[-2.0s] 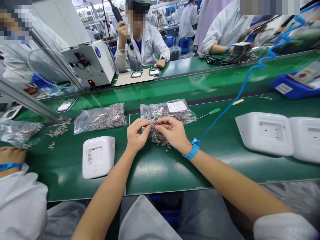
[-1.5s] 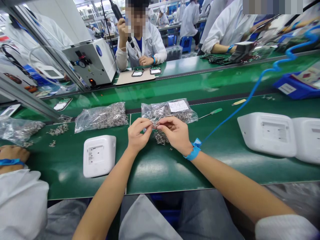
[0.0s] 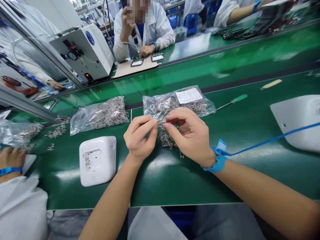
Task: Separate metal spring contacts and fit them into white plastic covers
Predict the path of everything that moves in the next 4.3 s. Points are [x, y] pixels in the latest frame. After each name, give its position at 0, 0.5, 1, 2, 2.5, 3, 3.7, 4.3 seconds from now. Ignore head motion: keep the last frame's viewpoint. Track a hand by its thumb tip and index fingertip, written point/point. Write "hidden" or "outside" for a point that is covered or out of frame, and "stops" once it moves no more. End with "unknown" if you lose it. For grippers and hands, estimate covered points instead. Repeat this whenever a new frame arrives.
left hand: [156, 124]/[160, 122] [159, 126]/[164, 125] [162, 125]/[164, 125] [177, 131]/[180, 131] [175, 128]/[179, 125] [176, 130]/[181, 127] [176, 132]/[177, 136] [179, 133]/[181, 136]
right hand: [167, 125]/[166, 121] [171, 120]/[169, 116] [170, 123]/[158, 125] [200, 118]/[195, 118] [184, 126]/[185, 127] [181, 125]/[183, 127] [183, 129]/[182, 131] [193, 126]/[184, 132]

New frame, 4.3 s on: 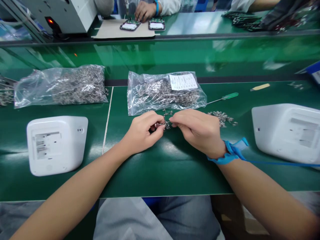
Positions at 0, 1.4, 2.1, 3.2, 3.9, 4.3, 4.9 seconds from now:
tangled clump of metal spring contacts: [222, 119] [199, 116] [183, 135] [171, 140] [162, 156] [152, 155] [152, 155]
left hand: [163, 125]/[164, 128] [161, 126]/[164, 125] [186, 159]/[182, 122] [172, 144]/[161, 152] [177, 143]/[172, 148] [170, 138]/[178, 134] [170, 139]/[174, 143]
right hand: [179, 119]/[168, 124] [191, 117]/[192, 111] [190, 123]/[186, 109] [169, 146]/[160, 129] [177, 135]/[179, 132] [182, 126]/[185, 124] [178, 131]/[173, 127]

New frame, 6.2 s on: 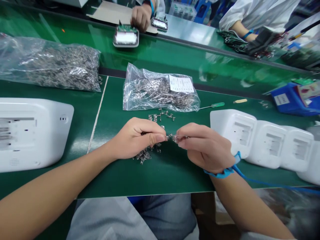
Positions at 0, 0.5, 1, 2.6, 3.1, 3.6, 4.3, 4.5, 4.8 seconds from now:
left hand: [169, 136]/[163, 146] [167, 135]/[166, 141] [168, 140]/[166, 146] [165, 128]/[158, 127] [164, 128]/[161, 125] [154, 115]/[151, 97] [151, 112]/[150, 110] [153, 112]/[150, 109] [155, 111]/[149, 112]
right hand: [184, 138]/[177, 148] [174, 132]/[167, 129] [174, 133]/[171, 123] unknown

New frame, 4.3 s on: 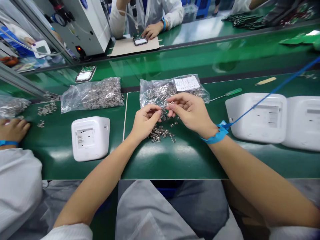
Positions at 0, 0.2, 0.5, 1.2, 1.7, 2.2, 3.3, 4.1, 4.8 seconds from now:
left hand: [162, 111]/[161, 110] [163, 110]/[161, 109] [164, 109]/[160, 112] [165, 112]/[162, 116] [165, 112]/[162, 116] [165, 115]/[163, 120] [166, 110]/[162, 112] stops
right hand: [167, 105]/[166, 102] [169, 105]/[168, 103] [175, 101]/[171, 102] [170, 108]/[164, 112] [171, 107]/[165, 112] [165, 116]/[167, 120] [166, 115]/[165, 113] [168, 110]/[161, 110] [169, 112]/[166, 111]

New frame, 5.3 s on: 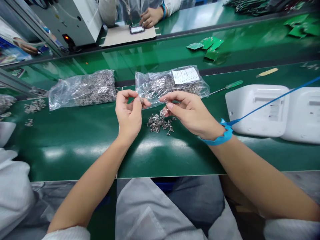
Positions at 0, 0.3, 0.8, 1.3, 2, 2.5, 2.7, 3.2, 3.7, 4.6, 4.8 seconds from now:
left hand: [141, 95]/[138, 96] [151, 99]/[145, 98] [162, 107]/[155, 103] [164, 111]/[158, 109] [162, 108]/[156, 106] [159, 107]/[155, 106] [160, 105]/[152, 104] [161, 105]/[153, 103] [159, 110]/[159, 112] [161, 109]/[163, 107] [160, 107]/[162, 107]
right hand: [164, 105]/[160, 101] [156, 118]/[157, 118] [161, 106]/[163, 106] [165, 108]/[166, 109] [168, 110]/[160, 115] [168, 106]/[159, 107] [167, 107]/[161, 110] [163, 108]/[163, 106] [167, 111]/[160, 116] [161, 108]/[163, 108] [169, 105]/[165, 112]

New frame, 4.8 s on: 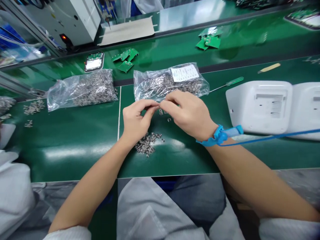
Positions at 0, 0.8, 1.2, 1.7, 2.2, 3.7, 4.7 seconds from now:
tangled clump of metal spring contacts: [147, 144] [147, 144] [147, 144] [147, 144] [152, 129] [160, 113] [156, 113]
left hand: [158, 106]/[161, 106] [158, 103]/[156, 104] [157, 111]/[158, 110] [155, 121]/[155, 122] [158, 131]/[155, 128] [147, 99]/[145, 103] [155, 105]/[158, 105]
right hand: [168, 104]/[164, 111] [167, 104]/[157, 103] [181, 101]/[183, 103] [170, 117]/[171, 115] [161, 124]/[159, 124] [167, 101]/[174, 102] [166, 105]/[169, 110]

